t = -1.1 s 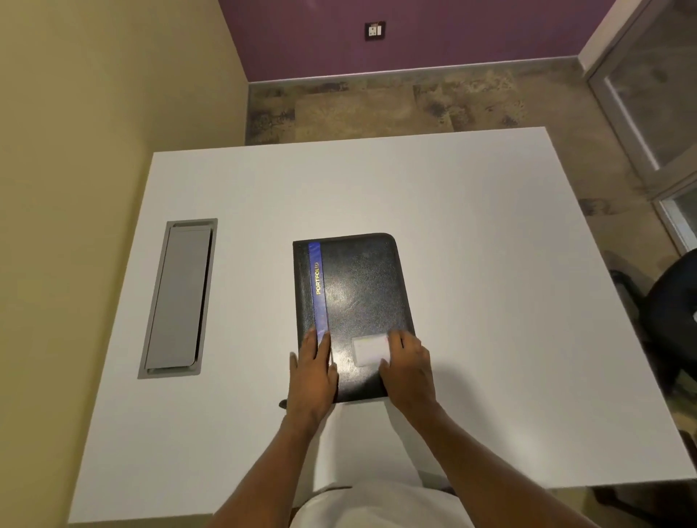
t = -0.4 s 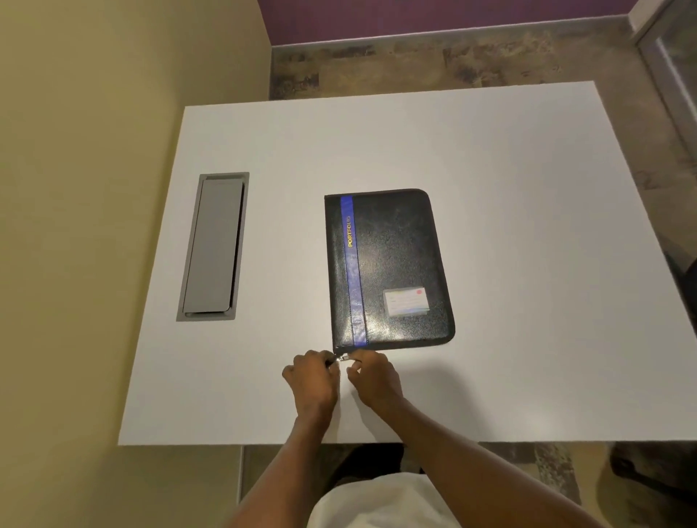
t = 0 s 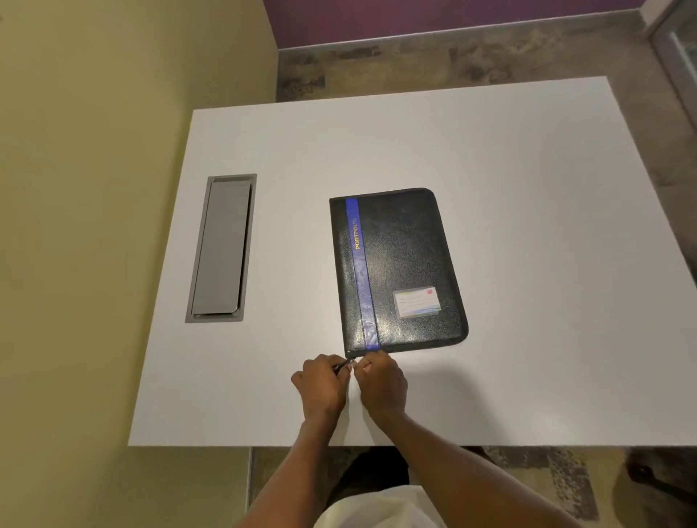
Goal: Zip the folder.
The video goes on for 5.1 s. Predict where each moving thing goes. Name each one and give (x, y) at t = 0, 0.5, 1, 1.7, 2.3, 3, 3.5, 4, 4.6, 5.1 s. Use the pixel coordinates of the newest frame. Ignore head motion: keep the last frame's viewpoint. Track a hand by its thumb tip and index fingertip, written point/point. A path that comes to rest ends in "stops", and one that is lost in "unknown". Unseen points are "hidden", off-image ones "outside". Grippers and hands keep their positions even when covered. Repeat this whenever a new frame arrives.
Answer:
black zip portfolio folder with blue stripe: (396, 270) (399, 273) (399, 273) (403, 272) (401, 267) (397, 268) (395, 266) (396, 264) (402, 261) (400, 256)
left hand: (342, 358)/(345, 362) (342, 362)/(344, 366) (341, 358)/(343, 361) (464, 347)/(455, 280) (472, 343)/(462, 299) (467, 346)/(459, 304) (450, 293)/(444, 261) (410, 195)/(393, 190) (425, 195)/(411, 192) (424, 200)/(411, 196)
right hand: (361, 364)/(364, 372) (405, 359)/(408, 365) (483, 343)/(478, 347) (486, 339)/(482, 341) (483, 318)/(485, 321) (462, 233)/(462, 237) (452, 211)/(454, 213) (453, 213)/(455, 213) (440, 187)/(440, 185) (391, 179)/(389, 182)

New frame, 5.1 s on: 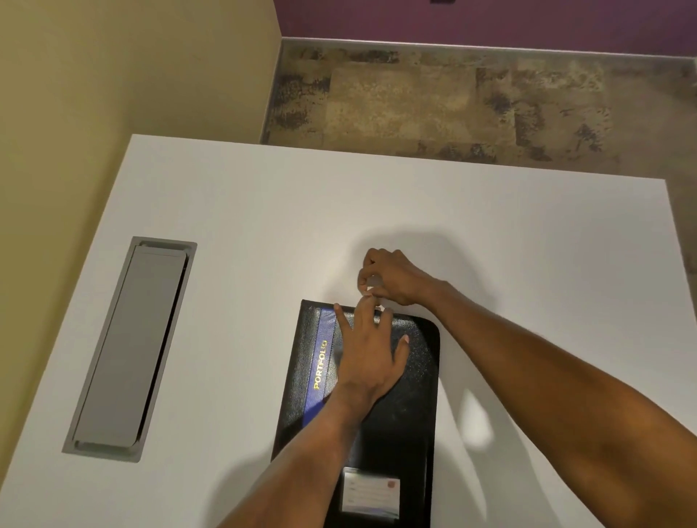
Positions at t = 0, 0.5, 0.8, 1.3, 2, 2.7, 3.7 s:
black zip portfolio folder with blue stripe: (358, 410) (356, 409) (354, 409) (356, 439) (355, 443) (307, 341) (292, 309)
left hand: (404, 336)/(389, 317) (403, 341)/(389, 314) (393, 345)/(384, 316) (357, 393)/(349, 358) (305, 469)/(278, 432) (264, 359)/(233, 335) (248, 330)/(237, 314)
right hand: (367, 289)/(364, 289) (318, 291)/(318, 289) (324, 289)/(321, 283) (394, 345)/(401, 308) (392, 476)/(430, 442) (346, 366)/(383, 340) (307, 339)/(334, 303)

